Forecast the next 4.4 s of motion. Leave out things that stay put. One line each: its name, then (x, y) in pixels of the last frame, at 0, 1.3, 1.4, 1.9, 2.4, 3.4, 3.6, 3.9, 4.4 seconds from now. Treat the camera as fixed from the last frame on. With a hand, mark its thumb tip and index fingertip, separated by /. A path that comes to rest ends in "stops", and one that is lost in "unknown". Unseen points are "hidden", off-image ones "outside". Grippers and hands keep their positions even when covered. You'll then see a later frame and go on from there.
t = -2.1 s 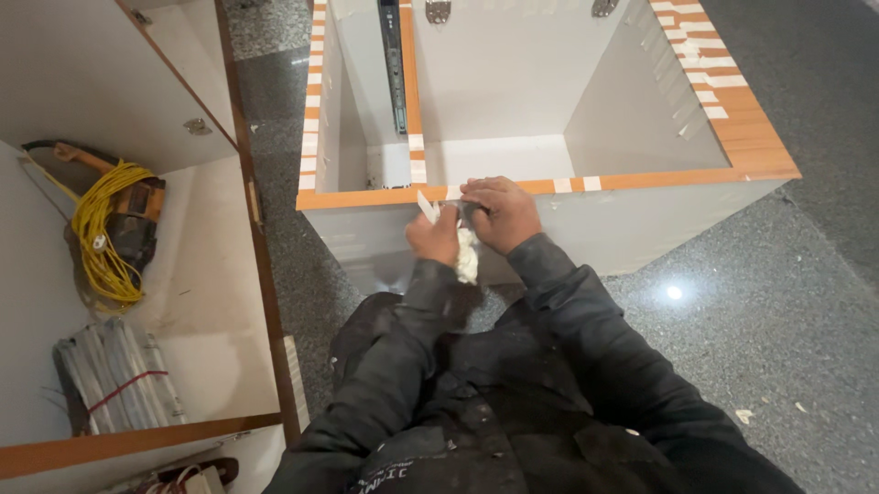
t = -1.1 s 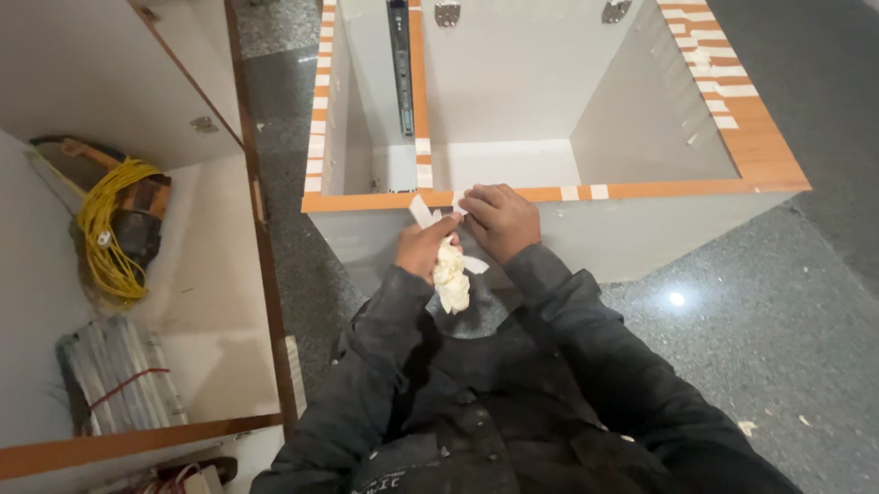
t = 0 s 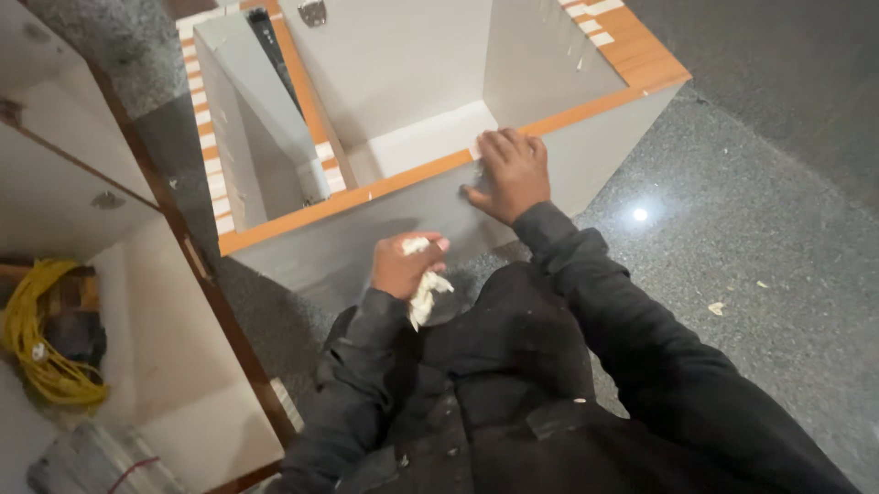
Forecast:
crumpled wad of masking tape: (424, 292) (427, 135) (397, 137) (428, 116) (405, 130) (476, 102) (508, 119) (511, 149) (506, 235)
left hand: (438, 246)/(437, 243) (428, 131)/(420, 128) (397, 108)/(391, 109) (440, 105)/(437, 113) (481, 149)/(487, 141) (490, 101)/(483, 90) (511, 128)/(520, 101) (526, 145)/(527, 128) (509, 188)/(509, 199)
right hand: (472, 188)/(483, 143) (491, 174)/(501, 143) (486, 174)/(490, 142) (500, 160)/(502, 158) (507, 157)/(511, 155) (526, 154)/(534, 160) (554, 141)/(559, 155) (521, 154)/(520, 163) (526, 204)/(542, 216)

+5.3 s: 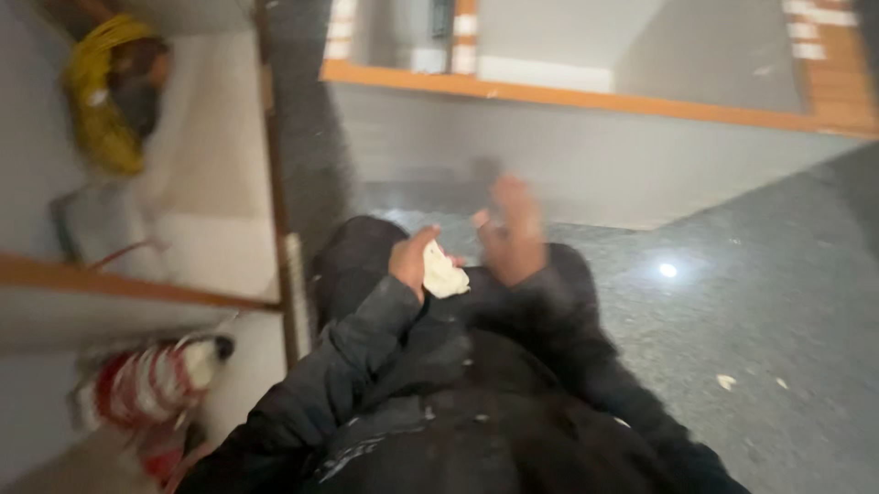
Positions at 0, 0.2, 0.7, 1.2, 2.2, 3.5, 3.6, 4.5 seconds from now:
crumpled wad of masking tape: (442, 272) (382, 224) (369, 199) (356, 174) (392, 183) (428, 168) (457, 148) (582, 64)
left hand: (432, 228)/(438, 241) (369, 194)/(370, 190) (388, 129)/(353, 125) (376, 131)/(362, 138) (387, 127)/(382, 133) (428, 119)/(429, 113) (439, 107)/(442, 99) (473, 38)/(470, 32)
right hand: (484, 209)/(503, 173) (517, 83)/(546, 51) (513, 61)/(533, 84) (506, 61)/(524, 83) (534, 58)/(550, 72) (406, 204)/(407, 103) (436, 163)/(439, 99) (581, 24)/(587, 16)

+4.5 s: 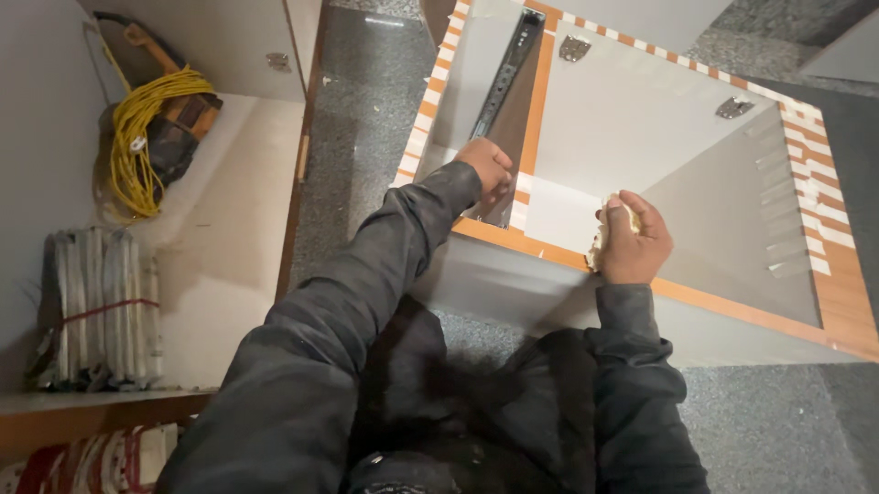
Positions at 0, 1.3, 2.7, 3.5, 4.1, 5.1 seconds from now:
crumpled wad of masking tape: (608, 233) (538, 166) (497, 206) (559, 220) (557, 218) (487, 199)
left hand: (509, 176)/(507, 169) (512, 156)/(508, 154) (482, 171)/(483, 161) (462, 213)/(462, 207) (449, 200)/(456, 194) (462, 165)/(463, 169)
right hand: (614, 202)/(619, 194) (519, 192)/(533, 169) (504, 213)/(511, 195) (582, 203)/(575, 211) (572, 202)/(580, 189) (496, 199)/(491, 191)

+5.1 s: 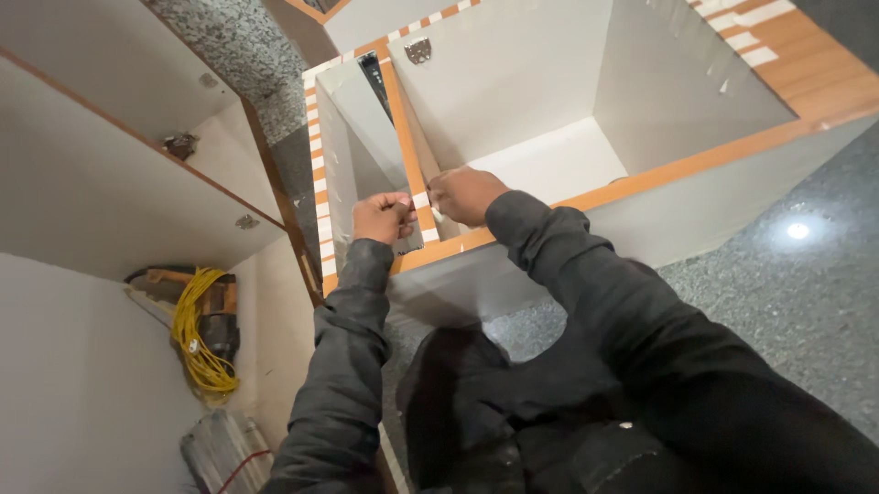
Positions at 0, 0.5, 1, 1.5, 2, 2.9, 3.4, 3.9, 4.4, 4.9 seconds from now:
crumpled wad of masking tape: (437, 210) (443, 195) (450, 180) (450, 196) (436, 218) (445, 219) (449, 181) (474, 173) (478, 175) (407, 220)
left hand: (403, 197)/(408, 199) (392, 193)/(388, 182) (415, 196)/(422, 173) (415, 195)/(420, 180) (416, 197)/(415, 176) (415, 195)/(416, 180) (411, 198)/(412, 192) (436, 201)/(431, 194) (412, 223)/(411, 224) (433, 199)/(394, 203)
right hand: (442, 205)/(436, 201) (433, 198)/(429, 195) (451, 152)/(459, 160) (449, 184)/(455, 177) (431, 202)/(437, 202) (436, 203)/(431, 185) (458, 147)/(463, 157) (468, 148)/(478, 150) (473, 156)/(478, 147) (464, 136)/(425, 166)

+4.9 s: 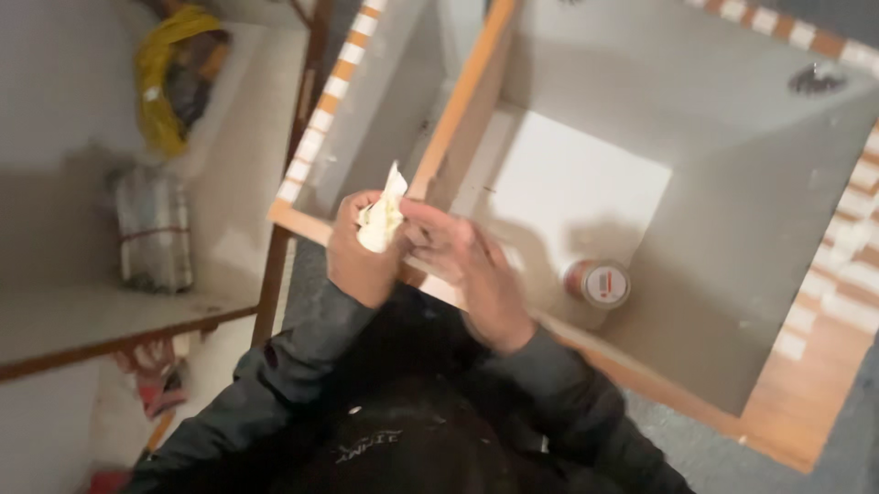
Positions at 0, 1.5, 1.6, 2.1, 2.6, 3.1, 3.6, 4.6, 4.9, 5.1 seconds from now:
crumpled wad of masking tape: (380, 220) (357, 206) (358, 204) (369, 195) (364, 188) (525, 253) (520, 274) (549, 232) (280, 191) (176, 273)
left hand: (416, 221)/(384, 189) (369, 203)/(370, 172) (370, 201)/(373, 175) (382, 192)/(392, 170) (379, 174)/(386, 158) (439, 241)/(433, 235) (438, 242)/(450, 221) (327, 206)/(323, 183) (305, 199)/(297, 169) (191, 224)/(186, 221)
right hand: (470, 229)/(427, 200) (453, 224)/(466, 238) (451, 221)/(459, 234) (461, 206)/(469, 224) (484, 216)/(487, 229) (533, 233)/(522, 213) (536, 253)/(527, 245) (517, 229)/(521, 234) (379, 148)/(350, 149) (426, 159)/(443, 163)

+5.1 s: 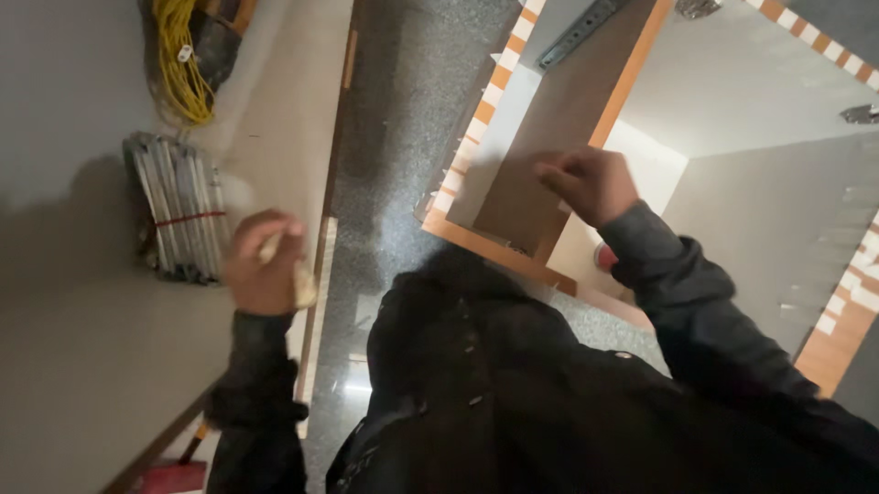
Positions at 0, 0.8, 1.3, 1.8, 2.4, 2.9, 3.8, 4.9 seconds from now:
crumpled wad of masking tape: (295, 279) (469, 235) (396, 148) (379, 146) (359, 144) (392, 131) (454, 108) (439, 128)
left hand: (305, 226)/(299, 223) (494, 173)/(481, 181) (421, 160)/(417, 119) (446, 164)/(452, 148) (366, 89)/(367, 60) (466, 117)/(465, 89) (475, 107)/(471, 90) (458, 48)/(459, 72)
right hand: (550, 163)/(557, 166) (503, 248)/(494, 247) (433, 152)/(429, 168) (460, 162)/(455, 155) (451, 133)/(446, 133) (466, 112)/(459, 119) (476, 85)/(470, 96) (552, 114)/(565, 99)

